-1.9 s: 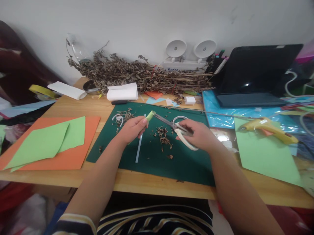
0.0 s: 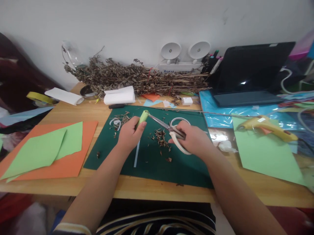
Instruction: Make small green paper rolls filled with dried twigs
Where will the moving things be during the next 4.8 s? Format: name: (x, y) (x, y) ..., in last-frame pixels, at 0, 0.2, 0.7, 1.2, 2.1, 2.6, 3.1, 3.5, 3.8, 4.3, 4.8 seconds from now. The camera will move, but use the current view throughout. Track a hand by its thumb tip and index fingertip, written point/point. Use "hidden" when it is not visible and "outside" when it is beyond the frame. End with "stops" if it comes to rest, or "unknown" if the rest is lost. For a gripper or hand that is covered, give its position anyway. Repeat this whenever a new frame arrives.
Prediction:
white-handled scissors: (170, 129) (170, 129) (171, 129) (171, 129) (171, 131) (165, 135) (169, 130) stops
left hand: (143, 122)/(139, 128) (143, 122)/(138, 129) (144, 123)/(135, 129) (143, 122)/(135, 129) (144, 124)/(137, 129) (144, 125)/(138, 128) (146, 124)/(136, 132) (147, 126)/(137, 133) stops
right hand: (169, 138)/(179, 135) (169, 139)/(178, 134) (170, 138)/(181, 134) (170, 138)/(180, 134) (171, 141)/(177, 133) (167, 143)/(172, 137) (168, 140)/(176, 134) (168, 138)/(176, 133) (167, 138)/(176, 133) (167, 138)/(176, 133) (167, 141)/(178, 137)

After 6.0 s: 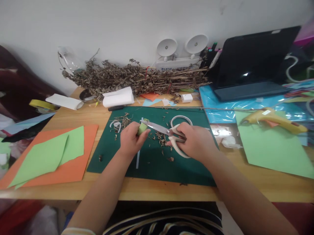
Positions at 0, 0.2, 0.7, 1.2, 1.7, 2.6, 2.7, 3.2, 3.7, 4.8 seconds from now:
green paper roll filled with twigs: (143, 127) (143, 127) (143, 126) (145, 131) (161, 140) (158, 145) stops
left hand: (148, 129)/(140, 134) (148, 128)/(140, 133) (146, 130)/(141, 132) (146, 136)/(149, 132) (162, 145)/(158, 149) (163, 152)/(155, 146) (164, 152)/(154, 147) (166, 154)/(151, 147) (165, 151)/(149, 145) (165, 152)/(153, 145)
right hand: (166, 142)/(178, 135) (167, 141)/(179, 135) (171, 140)/(179, 132) (173, 135)/(175, 132) (170, 144)/(167, 142) (169, 146)/(166, 144) (168, 147)/(165, 145) (168, 146)/(166, 147) (171, 142)/(168, 144) (167, 145)/(167, 146)

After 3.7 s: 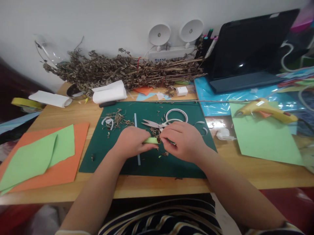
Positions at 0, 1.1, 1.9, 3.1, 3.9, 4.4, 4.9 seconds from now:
green paper roll filled with twigs: (152, 140) (150, 142) (149, 141) (147, 140) (154, 135) stops
left hand: (158, 148)/(143, 142) (158, 149)/(147, 142) (157, 149)/(146, 143) (155, 148)/(145, 143) (158, 138)/(153, 135) (158, 137)/(152, 134) (160, 139)/(152, 137)
right hand: (164, 138)/(162, 140) (160, 142)/(159, 143) (169, 149)/(161, 144) (162, 151)/(156, 144) (160, 137)/(159, 137) stops

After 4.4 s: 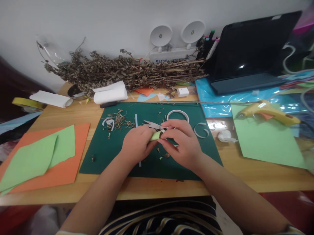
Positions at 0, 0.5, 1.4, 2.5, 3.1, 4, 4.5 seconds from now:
green paper roll filled with twigs: (155, 136) (155, 137) (152, 138) (151, 140) (150, 140) (150, 140) (154, 139)
left hand: (160, 139)/(153, 136) (161, 141)/(153, 139) (159, 142)/(156, 139) (158, 143)/(152, 142) (158, 144)/(154, 141) (158, 144)/(152, 143) (159, 145)/(158, 139)
right hand: (162, 139)/(163, 139) (164, 140)/(160, 140) (164, 147)/(158, 141) (165, 149)/(158, 141) (163, 152)/(157, 142) (162, 152)/(156, 141) (164, 144)/(161, 142)

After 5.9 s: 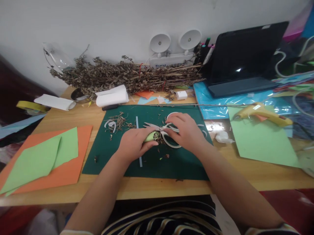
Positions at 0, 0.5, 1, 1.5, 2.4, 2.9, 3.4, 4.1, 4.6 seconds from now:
green paper roll filled with twigs: (151, 136) (148, 132) (137, 123) (134, 125) (130, 128) (131, 130) (134, 133) (133, 135) (135, 130)
white-handled scissors: (162, 129) (161, 129) (166, 119) (158, 131) (157, 133) (163, 129) (159, 134) (161, 134) (162, 134)
left hand: (157, 143)/(154, 130) (152, 139)/(146, 138) (139, 127)/(139, 122) unknown
right hand: (166, 129)/(166, 124) (168, 133)/(170, 129) (166, 129)/(167, 124) (160, 143)/(165, 134) (160, 143)/(164, 136) (163, 139)/(168, 131) (162, 144)/(166, 135) (162, 143)/(166, 136) (164, 144)/(167, 134)

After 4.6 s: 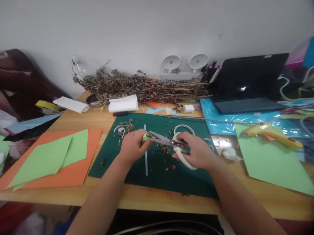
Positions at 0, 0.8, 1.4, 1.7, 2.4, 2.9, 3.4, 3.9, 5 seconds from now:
left hand: (150, 138)/(145, 141) (148, 138)/(145, 140) (148, 137)/(145, 140) (148, 137)/(145, 139) (149, 137)/(145, 140) (149, 138)/(146, 142) (148, 136)/(144, 140) (147, 136)/(144, 139) (148, 135)/(146, 134)
right hand: (173, 154)/(175, 145) (173, 151)/(175, 145) (174, 151)/(175, 145) (174, 149)/(176, 143) (176, 148)/(180, 144) (173, 151)/(177, 143) (175, 147)/(180, 144) (174, 149)/(178, 143) (173, 149)/(179, 143)

